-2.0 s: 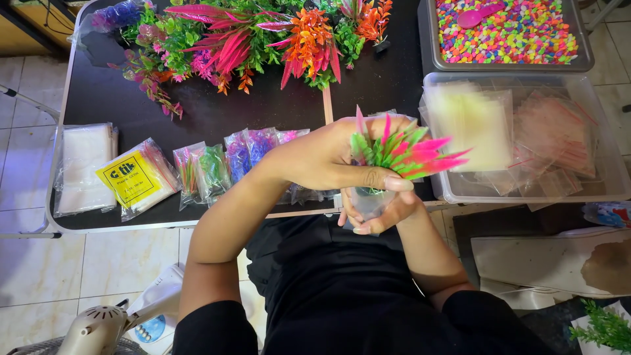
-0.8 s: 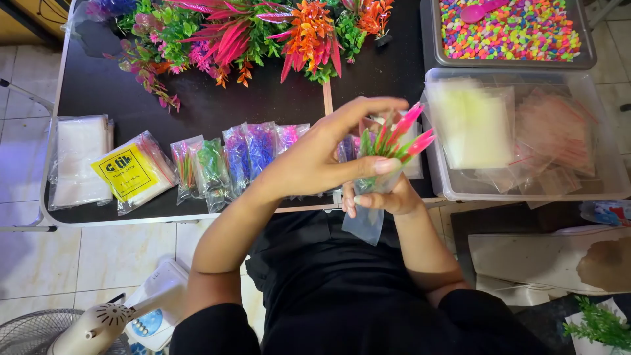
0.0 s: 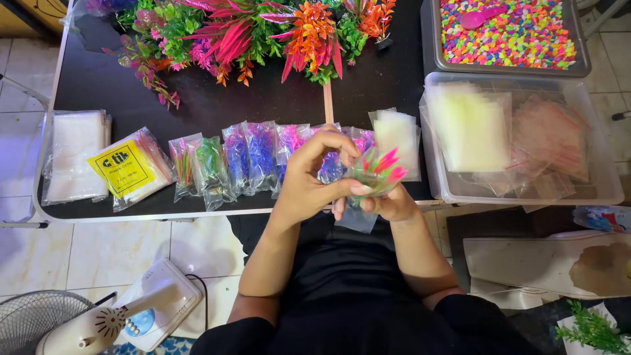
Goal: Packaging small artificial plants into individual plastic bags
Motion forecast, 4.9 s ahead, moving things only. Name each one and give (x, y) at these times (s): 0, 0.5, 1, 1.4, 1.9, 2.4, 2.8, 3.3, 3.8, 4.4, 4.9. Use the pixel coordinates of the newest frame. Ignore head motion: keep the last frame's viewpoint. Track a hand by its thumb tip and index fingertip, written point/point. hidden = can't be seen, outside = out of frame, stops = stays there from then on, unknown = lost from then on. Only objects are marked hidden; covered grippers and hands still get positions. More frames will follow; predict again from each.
pink-tipped green artificial plant: (375, 174) (355, 196) (350, 180) (353, 180) (352, 181) (358, 187) (360, 188) (349, 199) (351, 201) (364, 182) (361, 180)
clear plastic bag: (367, 189) (357, 179) (346, 149) (357, 146) (347, 146) (373, 155) (370, 153) (354, 168) (352, 172) (368, 144) (360, 156)
left hand: (367, 187)/(357, 154) (341, 143)/(335, 140) (351, 172)/(354, 164) (362, 183)/(360, 161) (362, 186)/(359, 169) (373, 188)/(369, 175) (352, 164)/(353, 163) (340, 156)/(341, 157) (324, 149)/(329, 140) (356, 174)/(361, 166) (351, 171)/(355, 162)
right hand: (364, 206)/(342, 205) (330, 229)/(320, 203) (328, 223)/(321, 207) (331, 219)/(328, 201) (336, 224)/(335, 203) (372, 172)/(369, 155) (370, 167)/(368, 172) (361, 178)/(353, 173) (345, 183)/(348, 178) (383, 168)/(405, 151) (374, 167)/(387, 156)

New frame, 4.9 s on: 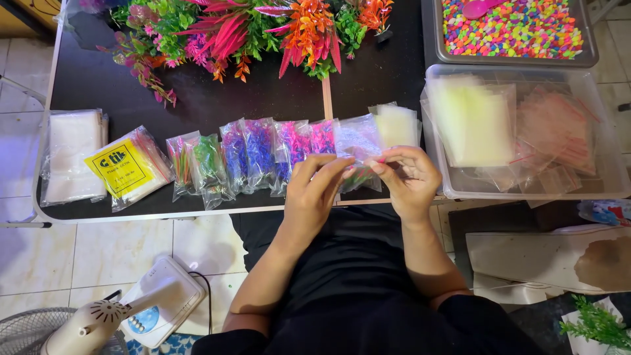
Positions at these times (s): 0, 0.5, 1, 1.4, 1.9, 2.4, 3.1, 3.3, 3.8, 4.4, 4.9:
pink-tipped green artificial plant: (361, 178) (356, 179) (360, 176) (348, 186) (351, 176) (351, 181) (350, 180) (349, 179) (349, 173) (350, 175) (344, 180)
clear plastic bag: (359, 154) (356, 159) (359, 165) (346, 187) (351, 180) (350, 184) (349, 184) (348, 183) (348, 176) (349, 178) (343, 183)
left hand: (350, 170)/(353, 160) (346, 172)/(349, 162) (351, 172)/(351, 170) (345, 163)/(345, 163) (355, 172)/(357, 152) (355, 166)/(364, 163) (354, 169)/(363, 166) (353, 167)/(363, 164) (367, 174)/(368, 170) (364, 174)/(366, 172) (344, 157)/(357, 152)
right hand: (374, 164)/(387, 153) (367, 166)/(374, 152) (365, 164)/(372, 164) (339, 198)/(342, 165) (341, 190)/(342, 165) (332, 191)/(331, 202) (343, 187)/(339, 200) (343, 184)/(340, 199) (346, 179)/(343, 204) (345, 179)/(343, 202) (325, 206)/(327, 205)

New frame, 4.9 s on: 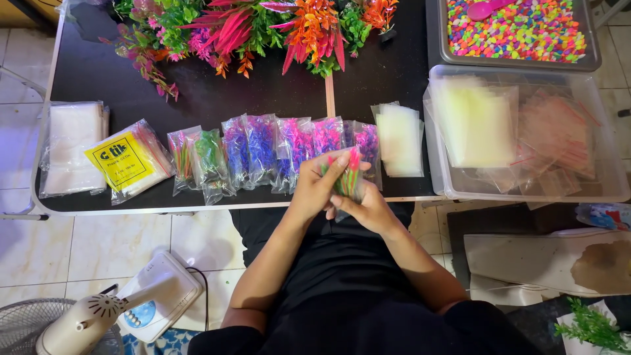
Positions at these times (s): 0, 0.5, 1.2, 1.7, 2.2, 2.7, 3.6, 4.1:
pink-tipped green artificial plant: (347, 177) (345, 179) (348, 173) (345, 177) (344, 171) (253, 141) (217, 152) (216, 149)
clear plastic bag: (346, 180) (344, 181) (345, 176) (343, 180) (343, 174) (252, 146) (218, 157) (217, 154)
left hand: (348, 155)/(360, 150) (362, 165)/(363, 158) (335, 153)/(350, 153) (332, 160)/(340, 179) (347, 175)/(347, 169) (254, 140)/(241, 132) (239, 143)/(235, 132) (239, 144)/(235, 130)
right hand: (327, 204)/(328, 203) (327, 197)/(323, 205) (322, 198)/(328, 210) (339, 192)/(338, 178) (349, 179)/(341, 179) (370, 165)/(360, 170) (391, 151)/(399, 139) (393, 152)/(398, 147)

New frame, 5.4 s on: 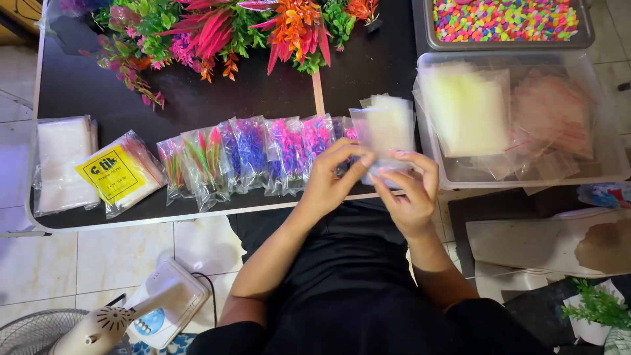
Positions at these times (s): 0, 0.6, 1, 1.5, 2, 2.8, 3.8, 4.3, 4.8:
clear plastic bag: (382, 143) (325, 152) (320, 168) (327, 160) (317, 114) (356, 199) (319, 171) stops
left hand: (372, 163)/(375, 156) (312, 132)/(303, 119) (264, 108)/(260, 106) (288, 125)/(280, 110) (233, 120)/(230, 125) (314, 185)/(346, 166) (269, 165)/(268, 161) (270, 175)/(271, 171) (262, 170)/(254, 165)
right hand: (370, 173)/(379, 171) (346, 195)/(343, 193) (351, 201)/(349, 202) (369, 183)/(371, 178) (389, 166)/(361, 153) (370, 210)/(363, 195) (385, 167)/(389, 162) (401, 153)/(398, 156) (393, 152)/(393, 156)

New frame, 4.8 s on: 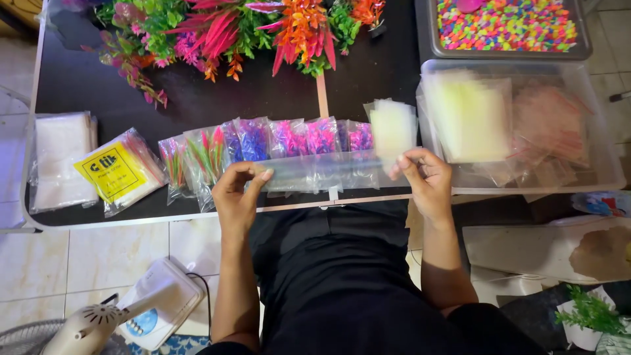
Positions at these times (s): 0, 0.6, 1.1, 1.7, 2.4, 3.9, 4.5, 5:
clear plastic bag: (329, 171) (321, 168) (328, 167) (317, 169) (331, 163) (336, 176) (339, 183) (327, 189)
left hand: (269, 171)/(261, 166) (256, 166)/(252, 163) (261, 169)/(254, 170) (254, 164)/(249, 170) (273, 174)/(268, 169) (267, 177)/(279, 175) (281, 183)/(291, 174) (300, 194)/(293, 194)
right hand: (401, 157)/(400, 161) (394, 155)/(389, 159) (396, 151)/(392, 163) (384, 160)/(385, 162) (397, 152)/(402, 166) (403, 159)/(400, 187) (362, 211)/(382, 157) (350, 206)/(354, 192)

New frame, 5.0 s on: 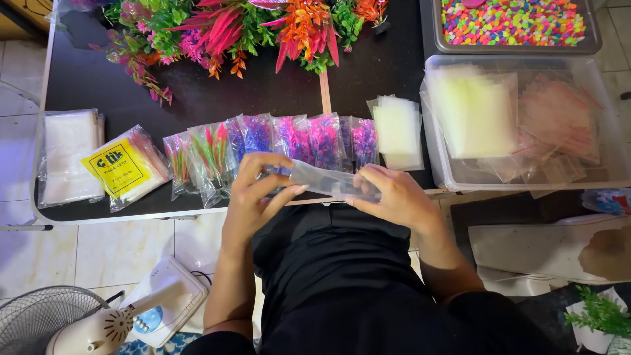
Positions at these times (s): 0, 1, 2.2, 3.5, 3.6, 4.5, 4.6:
clear plastic bag: (329, 182) (339, 189) (362, 158) (416, 156) (416, 156) (405, 171) (400, 171)
green artificial plant with small pink flowers: (347, 24) (347, 24) (347, 24) (356, 28) (359, 30) (359, 29) (347, 16)
left hand: (302, 186)/(295, 187) (328, 207)/(325, 200) (344, 141)/(335, 135) (359, 15)/(349, 8) (363, 25)/(352, 16) (364, 56)/(354, 19) (363, 39)/(346, 3)
right hand: (353, 201)/(357, 187) (359, 210)/(356, 188) (362, 185)/(361, 168) (405, 194)/(396, 172) (405, 194)/(394, 169) (387, 205)/(379, 184) (382, 208)/(376, 185)

